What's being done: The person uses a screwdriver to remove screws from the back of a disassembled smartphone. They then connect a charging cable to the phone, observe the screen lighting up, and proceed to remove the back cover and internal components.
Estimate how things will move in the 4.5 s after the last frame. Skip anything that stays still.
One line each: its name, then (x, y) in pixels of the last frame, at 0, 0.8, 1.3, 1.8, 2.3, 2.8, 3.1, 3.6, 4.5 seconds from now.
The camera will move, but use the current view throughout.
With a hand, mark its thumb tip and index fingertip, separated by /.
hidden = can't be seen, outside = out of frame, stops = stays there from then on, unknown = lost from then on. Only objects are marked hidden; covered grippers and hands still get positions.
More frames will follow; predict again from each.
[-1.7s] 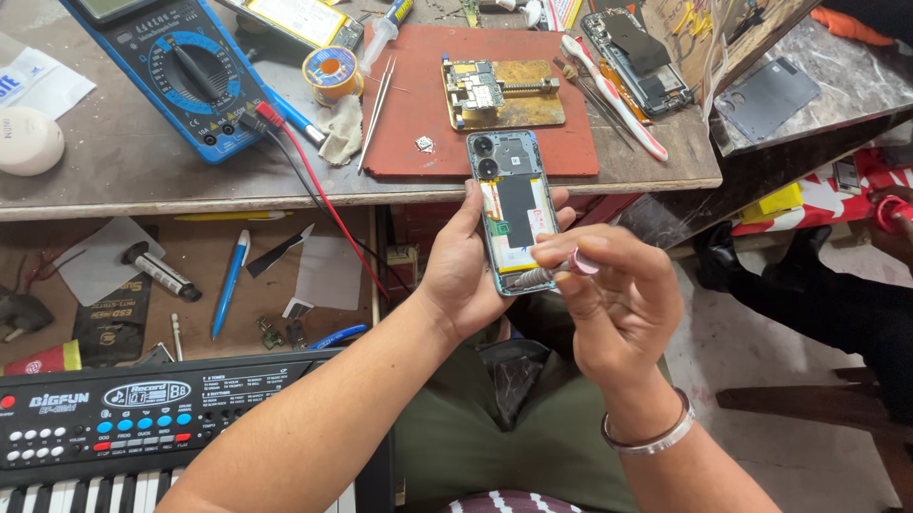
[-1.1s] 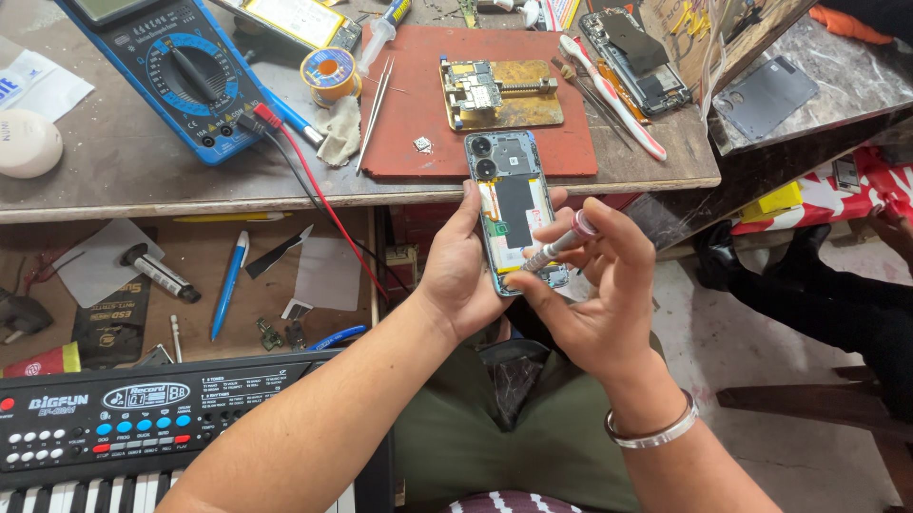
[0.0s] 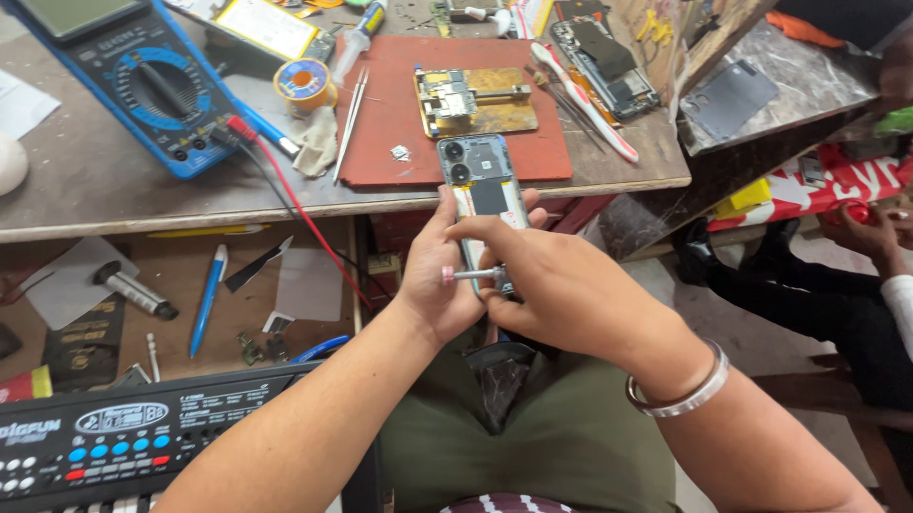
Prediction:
silver screwdriver with pink cap: (485, 274) (478, 289) (489, 290) (487, 260) (535, 230) (615, 249) (612, 248) (643, 219) (603, 222)
left hand: (439, 184)/(511, 180) (443, 184)/(526, 190) (443, 184)/(521, 189) (444, 185)/(524, 188) (440, 177)/(509, 171) (439, 179)/(511, 164) (438, 176)/(509, 163) (437, 179)/(504, 161) (429, 176)/(500, 158)
right hand: (489, 299)/(460, 231) (486, 303)/(475, 247) (486, 309)/(486, 249) (476, 276)/(493, 223) (513, 234)/(534, 183) (585, 253)/(584, 227) (575, 258)/(586, 232) (635, 230)/(740, 164) (592, 233)/(660, 172)

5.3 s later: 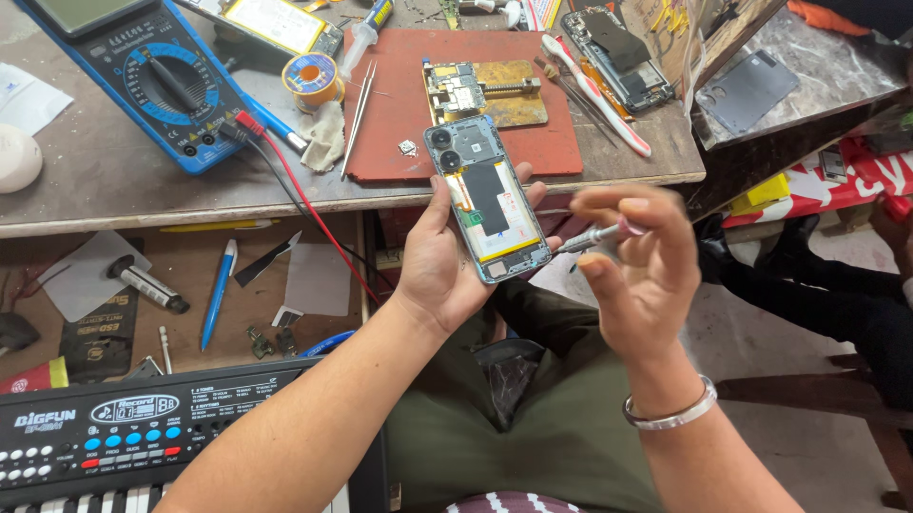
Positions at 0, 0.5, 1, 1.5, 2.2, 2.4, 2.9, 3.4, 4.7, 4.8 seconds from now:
opened blue smartphone: (488, 200) (487, 200) (489, 200) (493, 201) (493, 202) (492, 201) (493, 202) (494, 202) (523, 257) (525, 258)
silver screwdriver with pink cap: (595, 237) (593, 239) (595, 233) (602, 231) (605, 232) (601, 241) (608, 225) (669, 226) (610, 301) (628, 288)
black dual camera lens cover: (445, 151) (446, 152) (448, 151) (451, 151) (453, 151) (451, 150) (453, 151) (453, 151) (479, 208) (482, 209)
left hand: (432, 173)/(499, 153) (433, 175)/(497, 155) (434, 173)/(501, 153) (438, 173)/(505, 153) (441, 172)/(507, 154) (440, 173)/(506, 152) (441, 173)/(506, 153) (442, 175)/(505, 153) (447, 176)/(505, 145) (453, 178)/(507, 148)
right hand: (587, 260)/(628, 206) (595, 232)/(630, 194) (610, 231)/(636, 192) (616, 239)/(644, 202) (619, 243)/(651, 200) (615, 231)/(644, 206) (613, 232)/(665, 184) (651, 248)/(742, 190) (585, 311)/(582, 296) (588, 292)/(593, 279)

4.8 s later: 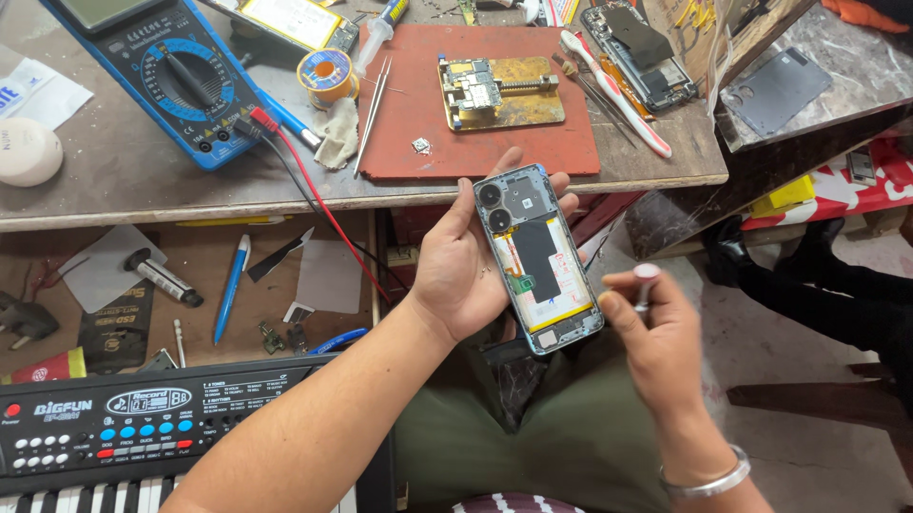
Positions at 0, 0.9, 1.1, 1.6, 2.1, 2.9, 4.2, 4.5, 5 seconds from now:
silver screwdriver with pink cap: (643, 292) (508, 228) (498, 230) (492, 231) (518, 247) (664, 151) (710, 175) (612, 161) (544, 178)
black dual camera lens cover: (495, 208) (491, 199) (491, 199) (489, 196) (490, 198) (592, 145) (765, 90) stops
right hand: (602, 295)/(607, 282) (507, 233)/(518, 216) (504, 234)/(526, 227) (506, 231)/(499, 211) (507, 234)/(500, 207) (626, 127)/(619, 132) (712, 184)/(743, 126) (600, 171)/(679, 116) (534, 190)/(585, 134)

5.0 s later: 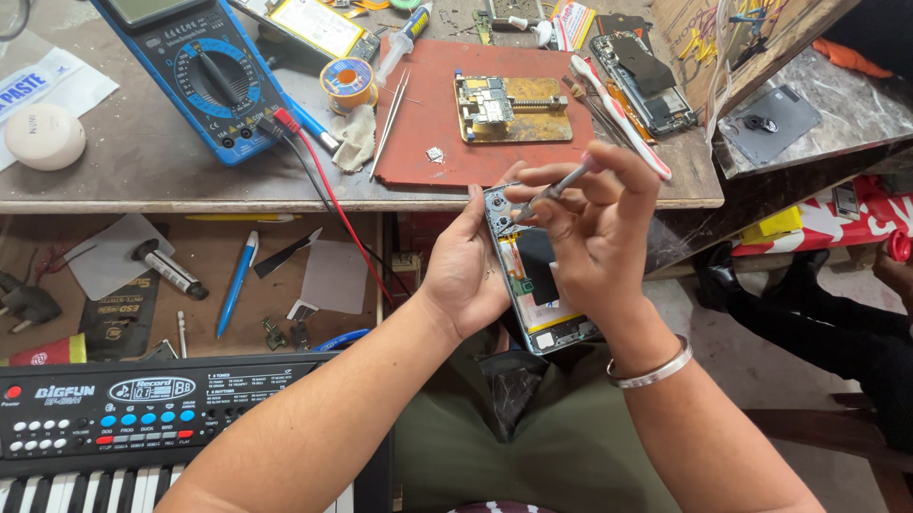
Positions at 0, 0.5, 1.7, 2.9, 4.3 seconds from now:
silver screwdriver with pink cap: (549, 194) (530, 208) (527, 207) (530, 209) (563, 200)
left hand: (473, 184)/(528, 165) (474, 184)/(527, 164) (475, 189)/(529, 179) (476, 186)/(528, 171) (450, 176)/(532, 168)
right hand: (539, 205)/(591, 154) (540, 214)/(559, 178) (545, 212)/(551, 181) (534, 209)/(556, 179) (549, 223)/(609, 155)

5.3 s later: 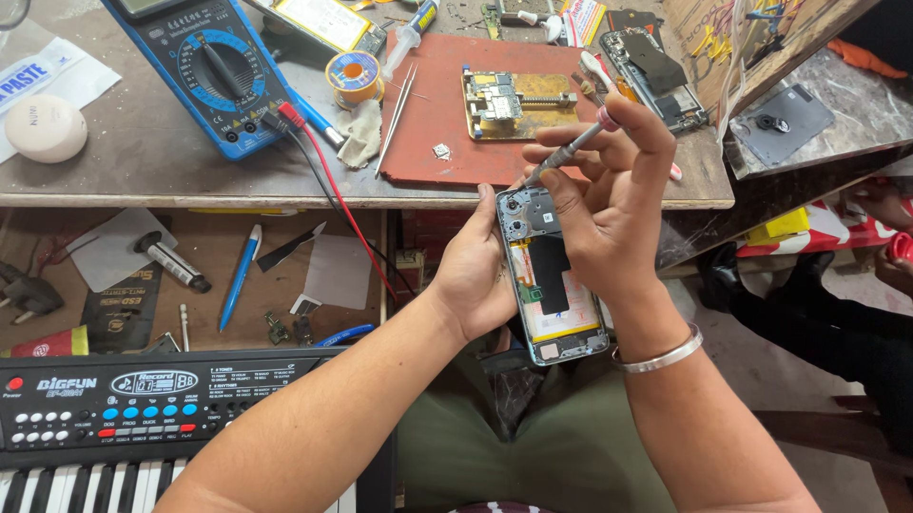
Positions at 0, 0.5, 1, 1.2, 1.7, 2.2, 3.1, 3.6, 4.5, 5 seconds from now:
silver screwdriver with pink cap: (561, 154) (552, 154) (542, 158) (540, 154) (538, 148) (531, 160) (530, 162) (535, 171) (536, 164) (544, 149)
left hand: (485, 184)/(550, 173) (484, 185)/(553, 181) (483, 187)/(555, 191) (482, 186)/(554, 188) (481, 185)/(552, 187) (481, 183)/(553, 184) (479, 185)/(543, 183) (477, 181)/(545, 168) (485, 185)/(548, 188) (483, 186)/(554, 193)
right hand: (544, 177)/(612, 117) (541, 172)/(598, 114) (534, 178)/(573, 122) (530, 175)/(569, 118) (522, 170)/(572, 103) (526, 177)/(560, 122) (556, 164)/(555, 129) (536, 163)/(558, 128) (548, 168)/(570, 128) (518, 175)/(580, 95)

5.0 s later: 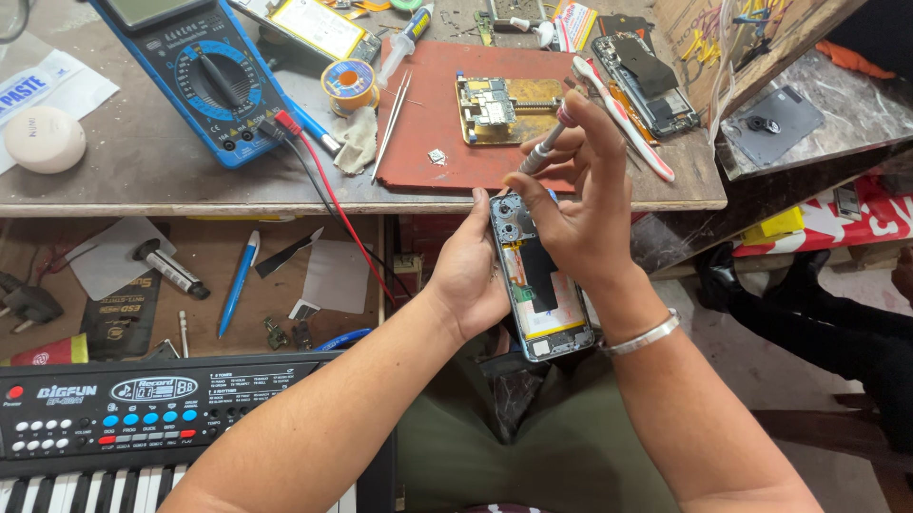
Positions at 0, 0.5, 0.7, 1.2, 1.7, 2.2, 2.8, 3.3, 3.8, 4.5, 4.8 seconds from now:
opened blue smartphone: (541, 275) (540, 274) (539, 275) (541, 267) (537, 261) (569, 207) (547, 188) stops
silver screwdriver with pink cap: (538, 152) (559, 162) (537, 194) (622, 198) (610, 308) (648, 251) (582, 292) (561, 282) (547, 281) (548, 277) (552, 272)
left hand: (478, 190)/(549, 196) (474, 189)/(528, 188) (467, 187)/(536, 197) (461, 180)/(532, 170) (469, 178)/(527, 158) (478, 178)/(555, 180) (450, 175)/(527, 160) stops
right hand: (513, 179)/(572, 99) (531, 192)/(607, 119) (520, 226)/(570, 147) (598, 222)/(699, 153) (614, 298)/(580, 284) (624, 250)/(607, 234) (557, 285)/(554, 268) (541, 272)/(540, 261) (535, 271)/(531, 243) (538, 270)/(529, 235) (538, 261)/(534, 228)

